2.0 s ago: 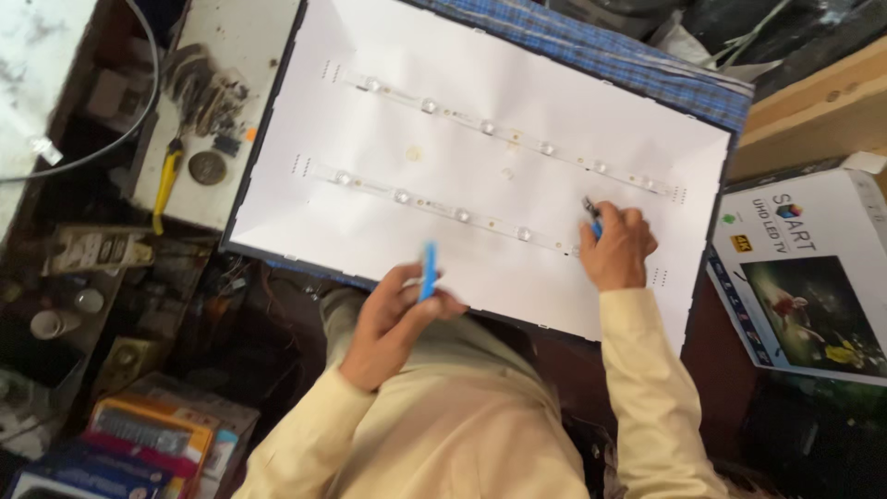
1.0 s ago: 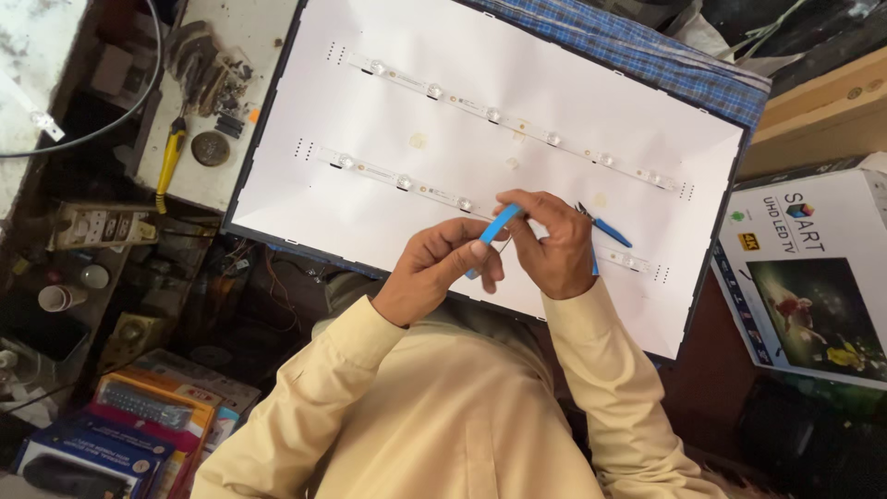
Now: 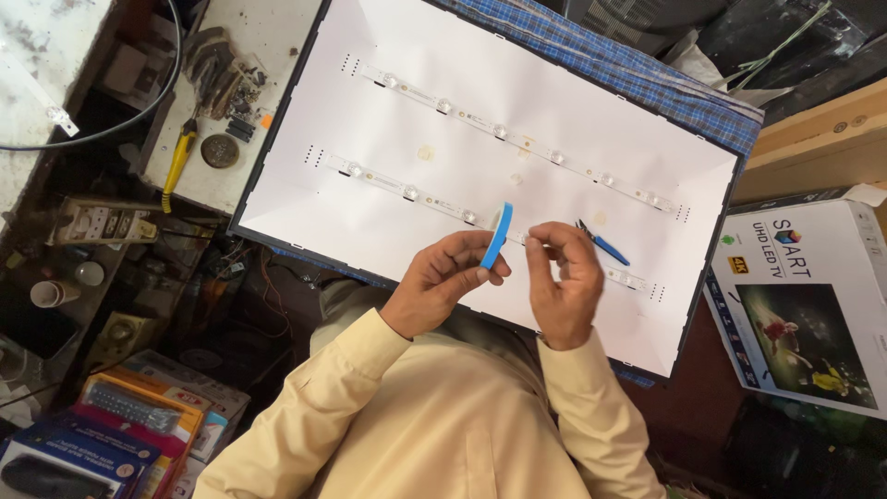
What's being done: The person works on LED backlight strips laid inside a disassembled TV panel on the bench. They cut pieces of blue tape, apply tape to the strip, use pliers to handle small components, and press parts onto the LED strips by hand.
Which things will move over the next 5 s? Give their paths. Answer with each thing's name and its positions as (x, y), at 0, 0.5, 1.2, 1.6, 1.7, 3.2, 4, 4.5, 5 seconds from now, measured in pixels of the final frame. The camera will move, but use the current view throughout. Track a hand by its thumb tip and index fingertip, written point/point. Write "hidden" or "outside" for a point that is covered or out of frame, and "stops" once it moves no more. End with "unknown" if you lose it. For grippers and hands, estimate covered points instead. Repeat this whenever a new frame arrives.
blue tape roll: (495, 237) (499, 260) (470, 243) (463, 253) (459, 262) (482, 306) (470, 300) (456, 301) (450, 298)
blue-handled cutting pliers: (597, 241) (597, 241) (597, 241) (597, 241) (597, 241) (588, 248) (552, 280) (510, 296) (509, 288)
left hand: (484, 274)/(499, 243) (485, 289)/(506, 247) (470, 270)/(484, 241) (457, 268)/(467, 253) (446, 263)/(459, 252) (497, 316)/(513, 281) (491, 314)/(504, 273) (480, 318)/(493, 274) (479, 314)/(493, 272)
right hand: (532, 241)/(535, 230) (531, 249)/(498, 226) (519, 233)/(512, 213) (487, 261)/(477, 245) (486, 269)/(478, 250) (571, 260)/(603, 231) (556, 280)/(546, 263) (495, 307)/(495, 284) (492, 299)/(492, 278)

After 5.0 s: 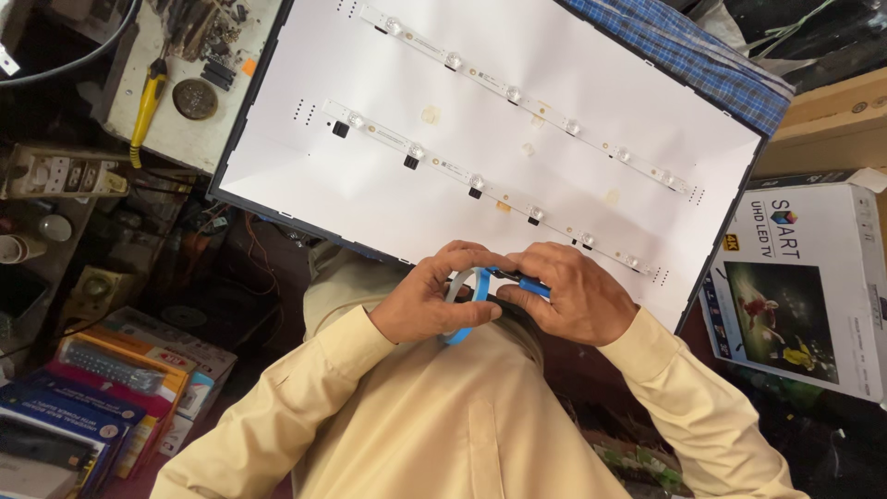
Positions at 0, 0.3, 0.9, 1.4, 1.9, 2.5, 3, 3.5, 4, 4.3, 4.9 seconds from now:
blue tape roll: (466, 302) (467, 301) (462, 296) (463, 294) (470, 311) (474, 285) (359, 179) (372, 177) stops
blue-handled cutting pliers: (524, 283) (525, 282) (528, 274) (543, 262) hidden hidden (544, 245) stops
small piece of blue tape: hidden hidden (483, 261) hidden hidden hidden (611, 181) (613, 142) (597, 148) (587, 152) (563, 161)
small clear plastic support pin: (528, 150) (528, 150) (528, 150) (528, 150) hidden hidden hidden hidden hidden (537, 119) (530, 157)
left hand: (492, 314)/(509, 267) (491, 315)/(507, 265) (489, 307)/(501, 255) (488, 321)/(497, 241) (485, 359)/(465, 313) (499, 351)/(467, 341) (420, 217)/(408, 195) (487, 172)/(469, 147) (560, 78)/(577, 60) (567, 94)/(562, 78) (551, 150)/(550, 136)
right hand: (505, 296)/(506, 272) (506, 292)/(514, 275) (512, 285)/(515, 254) (519, 257)/(523, 237) (502, 274)/(498, 267) (501, 234)/(494, 238) (623, 188)/(616, 180) (594, 112)/(609, 76) (561, 96)/(598, 41) (559, 123)/(608, 82) (577, 178)/(624, 140)

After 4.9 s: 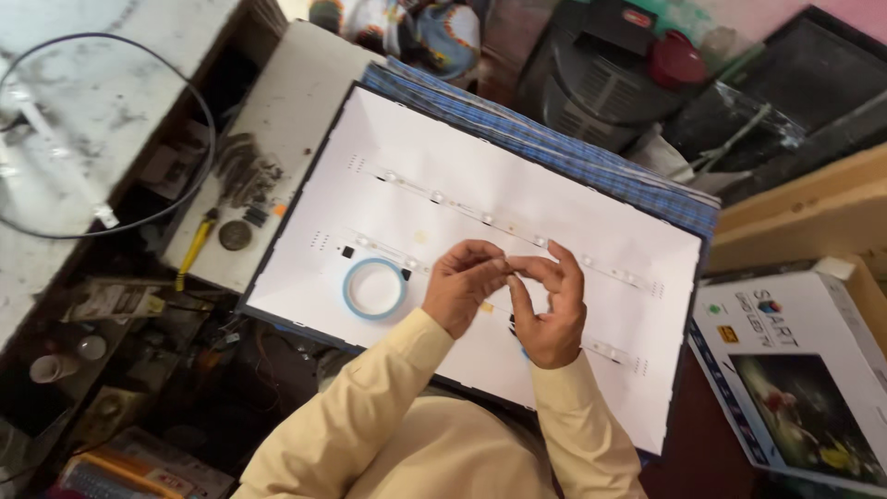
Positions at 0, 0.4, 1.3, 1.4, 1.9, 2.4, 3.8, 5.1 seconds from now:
small piece of blue tape: (507, 268) (525, 282) (499, 281) (500, 280) (497, 287) (515, 270) (499, 283) (498, 277)
small clear plastic support pin: (502, 265) (508, 279) (496, 282) (497, 281) hidden hidden (496, 281) (496, 287)
left hand: (500, 260)/(497, 251) (502, 282)/(493, 253) (492, 280)/(485, 266) (492, 279)/(485, 266) (484, 286)/(483, 274) (477, 283)/(477, 271) (489, 286)/(486, 279) (491, 280)/(494, 270)
right hand: (518, 279)/(545, 251) (538, 287)/(530, 283) (511, 281)/(506, 278) (511, 281)/(507, 278) (508, 289)/(514, 281) (523, 282)/(525, 272) (503, 292)/(507, 279) (520, 287)/(514, 279)

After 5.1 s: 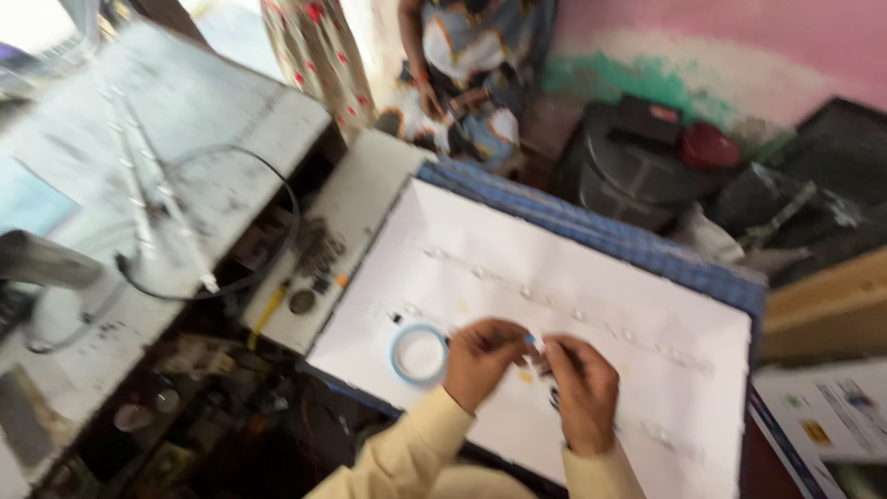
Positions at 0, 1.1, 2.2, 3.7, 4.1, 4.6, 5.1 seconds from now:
small piece of blue tape: (531, 340) (528, 354) (525, 352) (512, 364) (507, 366) (506, 369) (500, 373)
small clear plastic support pin: (529, 349) (527, 358) (522, 353) (508, 365) (505, 368) (501, 371) (497, 374)
left hand: (524, 342)/(526, 333) (519, 350)/(518, 346) (519, 349)/(520, 344) (503, 358)/(507, 357) (494, 362)/(503, 360) (491, 371)/(500, 366) (484, 373)/(496, 365)
right hand: (551, 349)/(546, 342) (535, 361)/(535, 352) (533, 352)/(531, 344) (518, 365)/(519, 360) (512, 369)/(513, 363) (510, 373)/(510, 371) (510, 375)/(506, 367)

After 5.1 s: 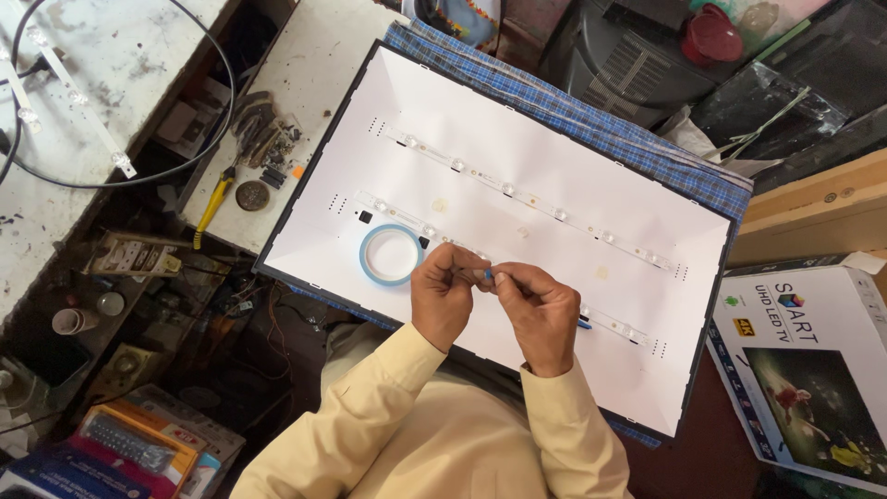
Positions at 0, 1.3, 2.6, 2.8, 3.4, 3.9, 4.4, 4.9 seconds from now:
small piece of blue tape: (488, 274) (511, 302) (577, 190) (568, 176) (564, 176) (563, 178) (561, 175) (571, 177)
small clear plastic support pin: (484, 276) (478, 268) (526, 225) (534, 212) (534, 210) (533, 212) hidden hidden
left hand: (467, 275)/(483, 266) (469, 266)/(470, 254) (522, 202)/(521, 195) (514, 176)/(523, 158) (513, 169)/(513, 165) (511, 171)/(514, 165) (514, 165)/(517, 160) (527, 158)/(539, 152)
right hand: (499, 277)/(495, 269) (515, 301)/(503, 304) (545, 201)/(546, 189) (540, 188)/(540, 181) (540, 186)/(538, 178) (539, 188)/(538, 178) (537, 185)/(537, 176) (553, 193)/(550, 175)

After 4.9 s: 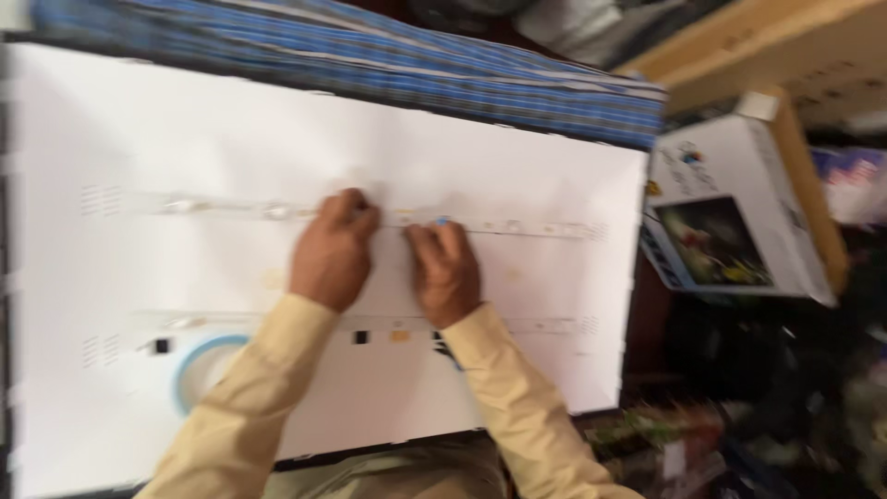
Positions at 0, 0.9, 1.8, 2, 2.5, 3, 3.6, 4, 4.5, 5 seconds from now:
blue tape roll: (215, 371) (215, 371) (215, 371) (215, 371) (232, 373) (277, 412) (225, 459) outside (237, 485) (335, 396)
small piece of blue tape: (442, 219) (439, 228) (720, 473) (680, 455) hidden hidden hidden hidden hidden hidden
small clear plastic support pin: hidden (408, 232) (405, 270) (405, 270) (405, 270) (405, 270) hidden hidden hidden hidden
left hand: (366, 225)/(381, 206) (365, 234)/(373, 233) (349, 343)/(361, 327) (361, 430)/(369, 421) outside/(231, 496) outside outside outside outside outside
right hand: (425, 249)/(411, 228) (413, 253)/(404, 239) (697, 464)/(699, 454) (679, 455)/(686, 442) (432, 496)/(428, 486) outside outside outside outside (342, 495)/(343, 470)

